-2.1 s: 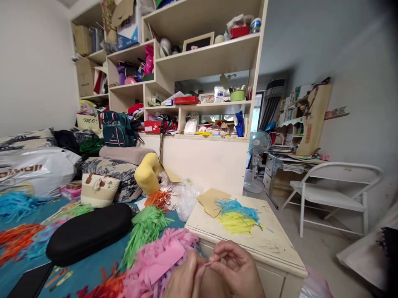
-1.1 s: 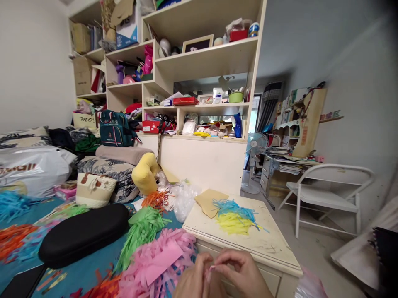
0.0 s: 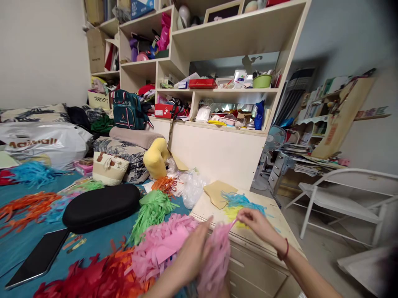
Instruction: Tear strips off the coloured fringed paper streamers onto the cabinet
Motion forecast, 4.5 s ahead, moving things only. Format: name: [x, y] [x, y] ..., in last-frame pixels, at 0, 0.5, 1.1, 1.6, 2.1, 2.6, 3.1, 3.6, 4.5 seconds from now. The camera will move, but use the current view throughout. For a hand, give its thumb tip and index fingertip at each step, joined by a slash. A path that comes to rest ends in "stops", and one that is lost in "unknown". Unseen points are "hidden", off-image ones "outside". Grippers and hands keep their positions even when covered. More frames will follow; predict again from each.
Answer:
pink fringed paper streamer: [216, 252] [235, 213] stops
pink fringed paper streamer: hidden [170, 243] [174, 238] [184, 245] [178, 240] [211, 221] [249, 262] [254, 280] outside
pile of pink fringed paper: [164, 245] [166, 250] [168, 247] [180, 258] [171, 256] [169, 243] [181, 265] hidden hidden
left hand: [206, 238]/[212, 224] [152, 245]/[153, 252] [170, 244]/[174, 248] [176, 246]/[178, 257] [167, 238]/[173, 230] [156, 209]/[150, 216] [194, 248]/[202, 218] [248, 281]/[241, 259] outside
right hand: [238, 215]/[239, 220] [187, 231]/[188, 225] [181, 230]/[174, 229] [182, 251]/[164, 232] [183, 239]/[190, 233] [231, 202]/[229, 205] [262, 238]/[247, 225] outside/[258, 260] outside

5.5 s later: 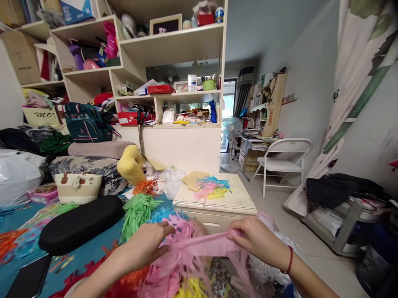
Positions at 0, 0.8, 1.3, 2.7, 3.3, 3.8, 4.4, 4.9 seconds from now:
pink fringed paper streamer: [208, 248] [207, 264] [205, 272] [212, 255] outside outside [223, 280] [213, 274]
pile of pink fringed paper: [171, 257] [174, 241] stops
left hand: [172, 240]/[175, 239] [202, 260]/[200, 253] [203, 252]/[190, 265] [209, 259]/[207, 264] outside outside [221, 285]/[197, 291] [199, 283]/[189, 291]
right hand: [231, 232]/[236, 245] [211, 257]/[204, 250] [216, 271]/[207, 261] [223, 242]/[214, 244] outside outside outside/[220, 274] [227, 260]/[234, 269]

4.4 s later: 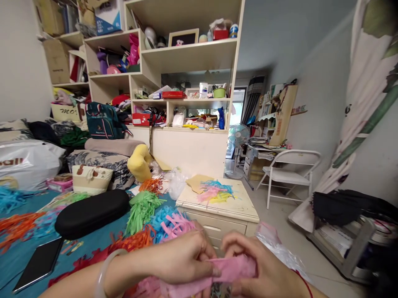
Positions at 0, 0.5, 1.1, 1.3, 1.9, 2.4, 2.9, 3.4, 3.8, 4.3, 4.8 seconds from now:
pink fringed paper streamer: [223, 270] [213, 265] [217, 269] [216, 270] [213, 273] [210, 262] [218, 264] [215, 259] [219, 268] [218, 275] [217, 273]
left hand: [221, 274]/[200, 275] [200, 271]/[191, 277] [197, 265]/[206, 265] [189, 269]/[200, 281] [187, 277]/[199, 297] [204, 285]/[214, 254] [210, 260]/[197, 286] [201, 260]/[210, 261] [193, 265]/[201, 276] [196, 266]/[207, 287] [192, 269]/[204, 294]
right hand: [220, 286]/[221, 265] [227, 254]/[233, 264] [239, 274]/[232, 278] [244, 283]/[237, 288] [226, 275]/[221, 260] [224, 262]/[228, 273] [232, 265]/[235, 274] [235, 261]/[225, 260] [246, 277]/[235, 282] [232, 280]/[222, 283] [232, 269]/[230, 289]

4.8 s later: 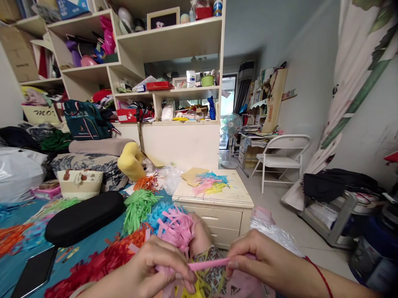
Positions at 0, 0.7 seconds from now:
pink fringed paper streamer: [209, 265] [211, 245]
left hand: [182, 265]/[196, 288] [213, 244]/[213, 256]
right hand: [225, 258]/[224, 277] [217, 241]/[223, 260]

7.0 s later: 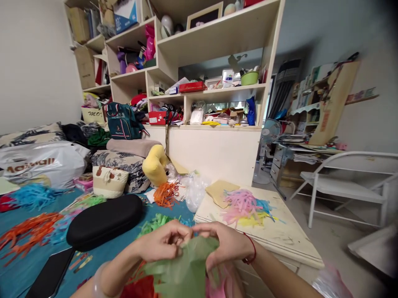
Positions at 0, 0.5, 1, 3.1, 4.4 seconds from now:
green fringed paper streamer: [185, 269] [229, 271] [240, 280] outside outside
left hand: [187, 257]/[175, 248] [212, 274]/[214, 263] [229, 292]/[221, 266] outside outside
right hand: [205, 278]/[188, 237] [251, 276]/[235, 259] [266, 296]/[244, 263] unknown

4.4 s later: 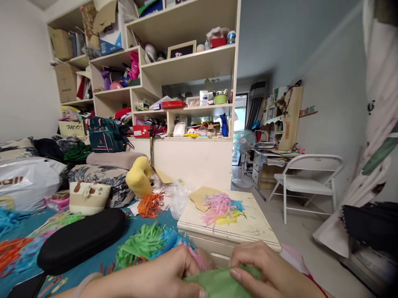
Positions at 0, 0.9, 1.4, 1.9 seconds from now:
green fringed paper streamer: [221, 283] [212, 296] [214, 294] [234, 296]
left hand: outside/[185, 294] outside [181, 294]/outside outside

